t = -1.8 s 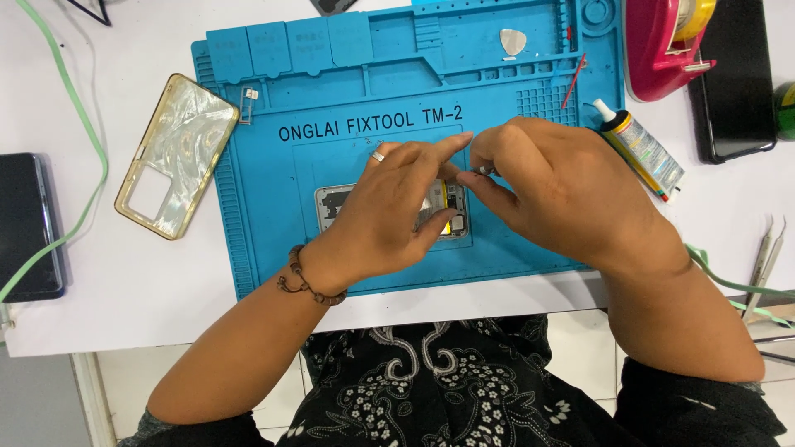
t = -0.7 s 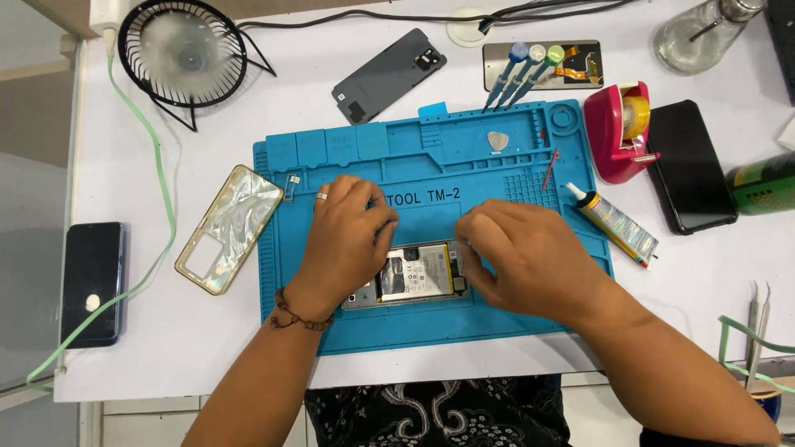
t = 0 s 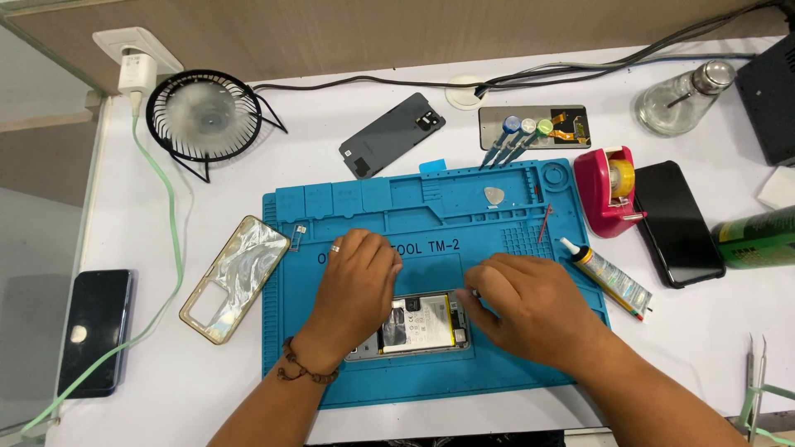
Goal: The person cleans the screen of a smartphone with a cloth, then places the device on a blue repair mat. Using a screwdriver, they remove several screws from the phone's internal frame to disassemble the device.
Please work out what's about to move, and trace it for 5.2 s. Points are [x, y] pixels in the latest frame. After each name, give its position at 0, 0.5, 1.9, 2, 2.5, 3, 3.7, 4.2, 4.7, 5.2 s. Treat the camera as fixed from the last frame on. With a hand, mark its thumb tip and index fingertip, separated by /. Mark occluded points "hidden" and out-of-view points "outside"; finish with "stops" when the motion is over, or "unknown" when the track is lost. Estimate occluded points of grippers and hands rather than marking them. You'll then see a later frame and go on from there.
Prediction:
silver precision screwdriver: hidden [465, 292] hidden hidden [507, 260] [500, 266] [499, 270] [484, 295] [473, 300] [483, 291]
left hand: [400, 261]/[394, 269] [399, 270]/[397, 273] [414, 280]/[421, 264] [414, 281]/[422, 265] [427, 288]/[417, 260] [420, 289]/[407, 264] [421, 289]/[408, 267] [452, 319]/[443, 266] [385, 255]/[387, 243] [434, 312]/[431, 292]
right hand: [464, 288]/[467, 289] [453, 302]/[468, 283] [464, 291]/[457, 284] [465, 289]/[457, 277] [492, 267]/[533, 245] [487, 274]/[525, 253] [483, 276]/[522, 260] [472, 299]/[493, 286] [463, 300]/[471, 299] [462, 297]/[482, 281]

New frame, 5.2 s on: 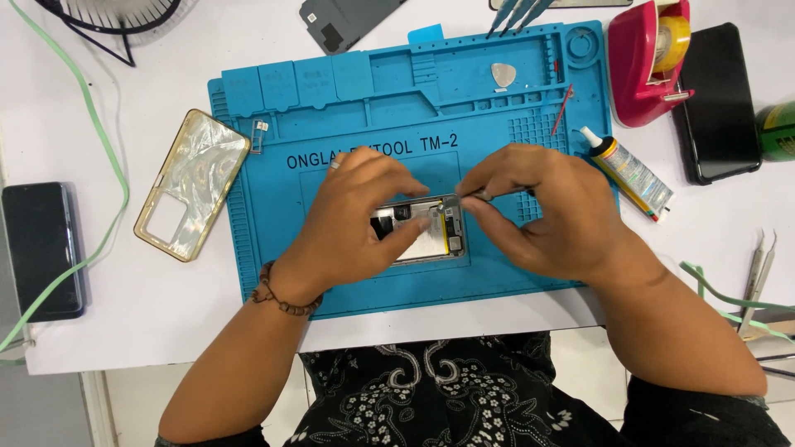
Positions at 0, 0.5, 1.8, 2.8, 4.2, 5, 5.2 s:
silver precision screwdriver: [491, 194] [500, 187] hidden hidden [460, 216] [506, 182] [511, 182]
left hand: [430, 221]/[425, 198] [421, 206]/[421, 209] [372, 159]/[375, 147] [371, 178]/[366, 185] [393, 192]/[383, 158] [400, 195]/[392, 167] [398, 194]/[389, 167]
right hand: [464, 202]/[490, 182] [482, 198]/[522, 176] [447, 209]/[468, 207] [444, 206]/[472, 212] [461, 208]/[462, 211] [498, 190]/[553, 171] [501, 191]/[556, 171]

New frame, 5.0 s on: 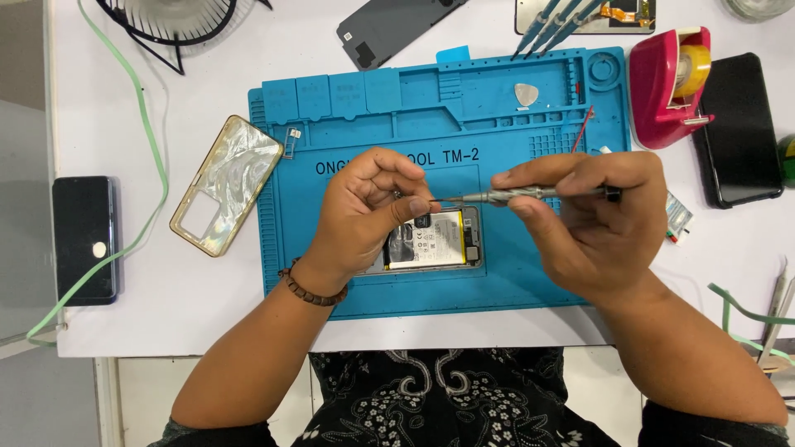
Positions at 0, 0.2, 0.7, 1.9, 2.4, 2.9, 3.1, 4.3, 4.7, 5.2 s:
silver precision screwdriver: [528, 194] [532, 194] [512, 199] hidden hidden hidden [481, 227] hidden [528, 192] [522, 198]
left hand: [425, 202]/[418, 177] [422, 202]/[415, 176] [425, 191]/[413, 175] [390, 161]/[388, 148] [391, 174]/[394, 168] [396, 183]/[401, 180] [400, 181]/[401, 181] [425, 195]/[421, 169] [434, 203]/[418, 186] [433, 200]/[415, 184]
right hand: [520, 201]/[573, 185] [522, 202]/[576, 186] [503, 212]/[541, 206] [494, 213]/[503, 216] [463, 246]/[499, 220] [485, 211]/[506, 227] [481, 226]/[487, 215] [484, 221]/[495, 227] [515, 199]/[556, 187] [513, 201]/[552, 200]

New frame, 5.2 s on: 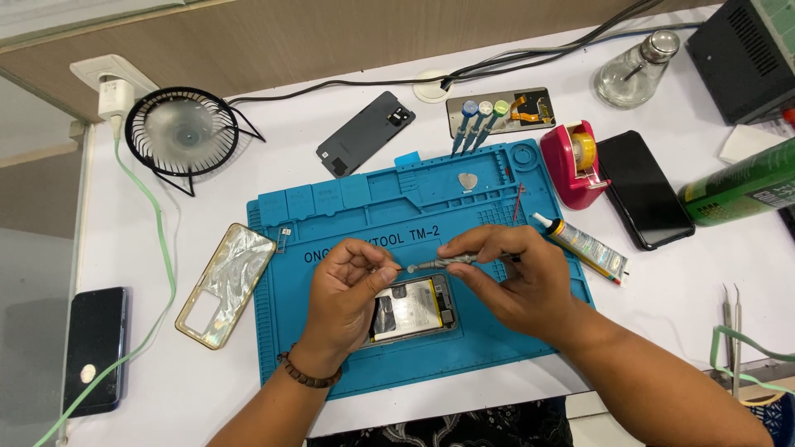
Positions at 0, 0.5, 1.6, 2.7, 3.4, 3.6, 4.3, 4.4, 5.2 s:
silver precision screwdriver: [460, 260] [459, 264] [483, 252] [477, 272] [474, 274] [476, 270] [474, 271] [474, 269] [463, 287]
left hand: [398, 272]/[381, 260] [405, 278]/[385, 266] [420, 294]/[413, 260] [420, 294]/[417, 262] [418, 289]/[416, 265] [418, 289]/[412, 263] [414, 285]/[408, 262] [412, 284]/[409, 261] [406, 277]/[402, 258]
right hand: [455, 263]/[480, 258] [453, 267]/[477, 259] [471, 251]/[487, 240] [465, 275]/[464, 271] [460, 275]/[463, 278] [463, 281]/[465, 272] [461, 279]/[463, 272] [462, 269]/[462, 270] [454, 288]/[451, 286]

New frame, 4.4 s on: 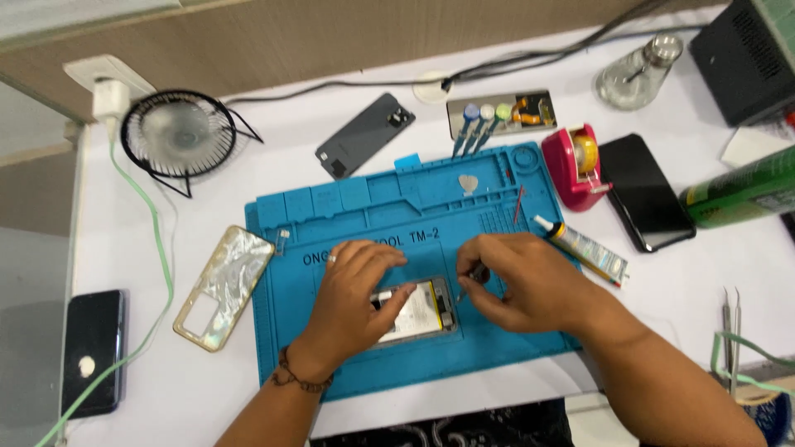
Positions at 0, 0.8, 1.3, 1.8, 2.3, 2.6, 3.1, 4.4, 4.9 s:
silver precision screwdriver: [475, 274] [463, 291] hidden hidden hidden hidden hidden [465, 246] [463, 256]
left hand: [412, 287]/[408, 264] [405, 280]/[401, 261] [376, 261]/[379, 247] [377, 267]/[375, 261] [381, 262]/[378, 261] [380, 261]/[379, 265] [379, 257]/[374, 263] [390, 265]/[386, 247] [395, 275]/[383, 258]
right hand: [462, 274]/[463, 275] [454, 292]/[451, 291] [446, 297]/[454, 303] [436, 316]/[470, 309] [440, 294]/[470, 307] [439, 297]/[468, 307] [451, 296]/[449, 299] [451, 253]/[475, 234] [454, 264]/[480, 246]

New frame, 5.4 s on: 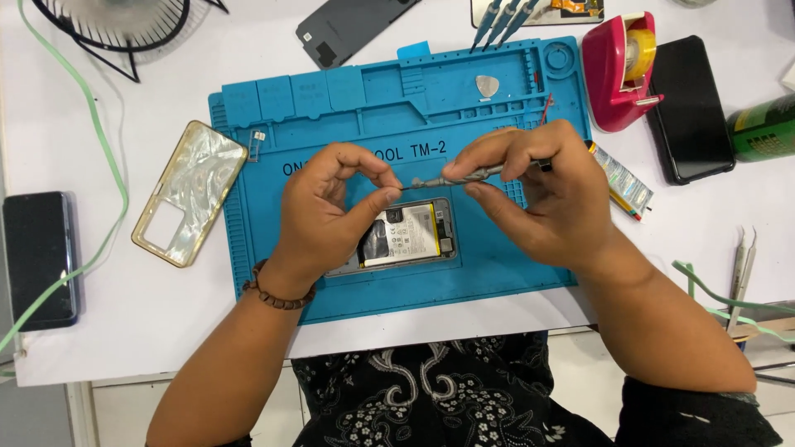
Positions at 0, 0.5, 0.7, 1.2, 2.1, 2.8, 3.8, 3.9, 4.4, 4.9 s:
silver precision screwdriver: [479, 175] [517, 157] [510, 162] [479, 189] hidden hidden hidden hidden hidden [511, 175]
opened smartphone with exposed battery: [390, 237] [390, 237] [391, 238] [381, 224] stops
left hand: [398, 188]/[385, 171] [417, 272]/[404, 176] [406, 274]/[409, 198] [394, 256]/[398, 185] [359, 176]/[358, 156] [373, 183]/[371, 188] [369, 171]/[365, 176] [362, 176]/[360, 182] [408, 201]/[406, 170] [397, 199]/[396, 174]
right hand: [473, 188]/[511, 178] [497, 157]/[538, 138] [488, 163]/[524, 143] [464, 198]/[475, 177] [441, 232]/[451, 227] [435, 235]/[477, 245] [421, 240]/[466, 232] [449, 235]/[450, 230] [426, 245]/[446, 231] [504, 176]/[550, 158]

